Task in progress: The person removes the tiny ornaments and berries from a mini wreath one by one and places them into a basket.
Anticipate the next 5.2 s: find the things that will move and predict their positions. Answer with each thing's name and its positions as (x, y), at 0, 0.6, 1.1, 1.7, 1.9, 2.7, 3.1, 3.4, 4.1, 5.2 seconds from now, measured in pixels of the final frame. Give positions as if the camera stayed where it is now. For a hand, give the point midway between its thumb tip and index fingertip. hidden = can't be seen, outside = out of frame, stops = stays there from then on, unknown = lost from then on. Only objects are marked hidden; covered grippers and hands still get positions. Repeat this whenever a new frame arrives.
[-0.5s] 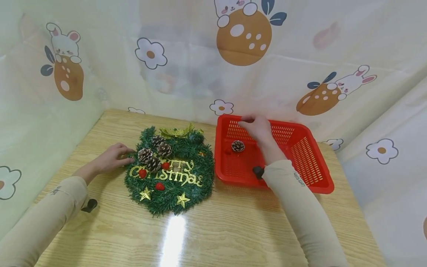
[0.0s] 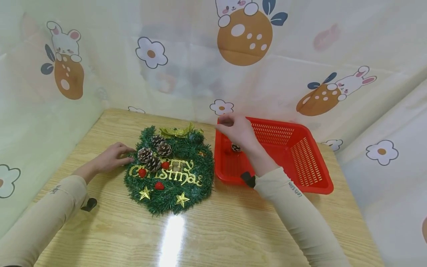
right hand: (223, 124) (210, 133) (198, 143) (180, 159) (177, 163) (168, 173) (166, 176) (166, 178) (168, 181) (167, 183)

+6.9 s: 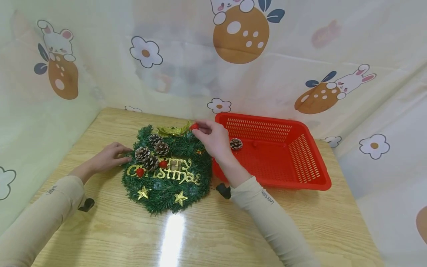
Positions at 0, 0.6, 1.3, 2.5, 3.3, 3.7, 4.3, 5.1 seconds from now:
small red berry: (194, 128) (230, 112) (251, 120) (258, 136) hidden hidden hidden hidden
right hand: (202, 126) (237, 111) (256, 120) (263, 133) (262, 133) (255, 127) (230, 116) (195, 123)

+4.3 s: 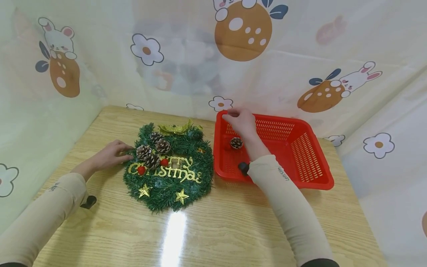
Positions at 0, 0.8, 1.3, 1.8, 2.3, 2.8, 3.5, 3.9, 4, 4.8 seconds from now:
right hand: (232, 114) (196, 121) (180, 133) (180, 138) (180, 141) (179, 142) (176, 141) (172, 143) stops

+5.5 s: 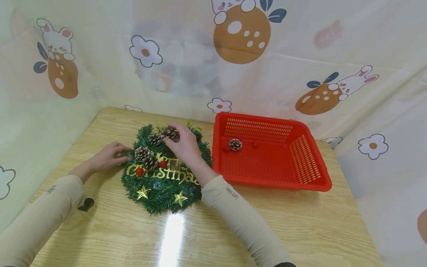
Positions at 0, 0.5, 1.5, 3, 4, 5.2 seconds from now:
white-tipped pine cone: (169, 133) (179, 119) (240, 107) (259, 130) (251, 142) (253, 147)
right hand: (175, 131) (183, 118) (243, 106) (263, 129) (260, 136) (221, 119)

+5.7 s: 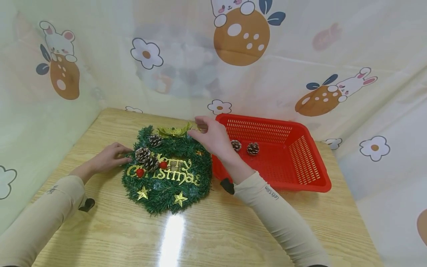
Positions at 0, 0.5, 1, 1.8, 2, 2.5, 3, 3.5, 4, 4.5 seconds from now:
small red berry: (163, 165) (163, 165) (163, 165) (163, 165) (163, 165) (163, 164) (163, 164) (163, 164) (163, 164) (169, 153)
right hand: (199, 125) (185, 137) (181, 148) (175, 156) (175, 157) (173, 160) (172, 161) (171, 162) (170, 161) (176, 152)

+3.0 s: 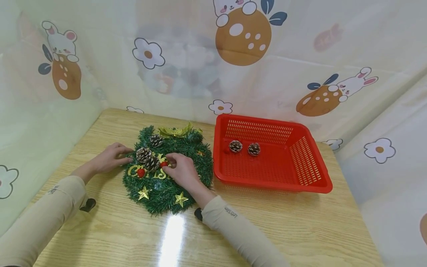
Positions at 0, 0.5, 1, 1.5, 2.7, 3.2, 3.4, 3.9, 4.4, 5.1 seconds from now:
small red berry: (164, 165) (163, 165) (164, 165) (169, 154) (197, 119) (219, 111) (230, 111) (250, 115) (261, 122) (260, 133)
right hand: (173, 161) (172, 162) (171, 161) (177, 152) (203, 120) (225, 113) (234, 112) (255, 116) (267, 123) (266, 131)

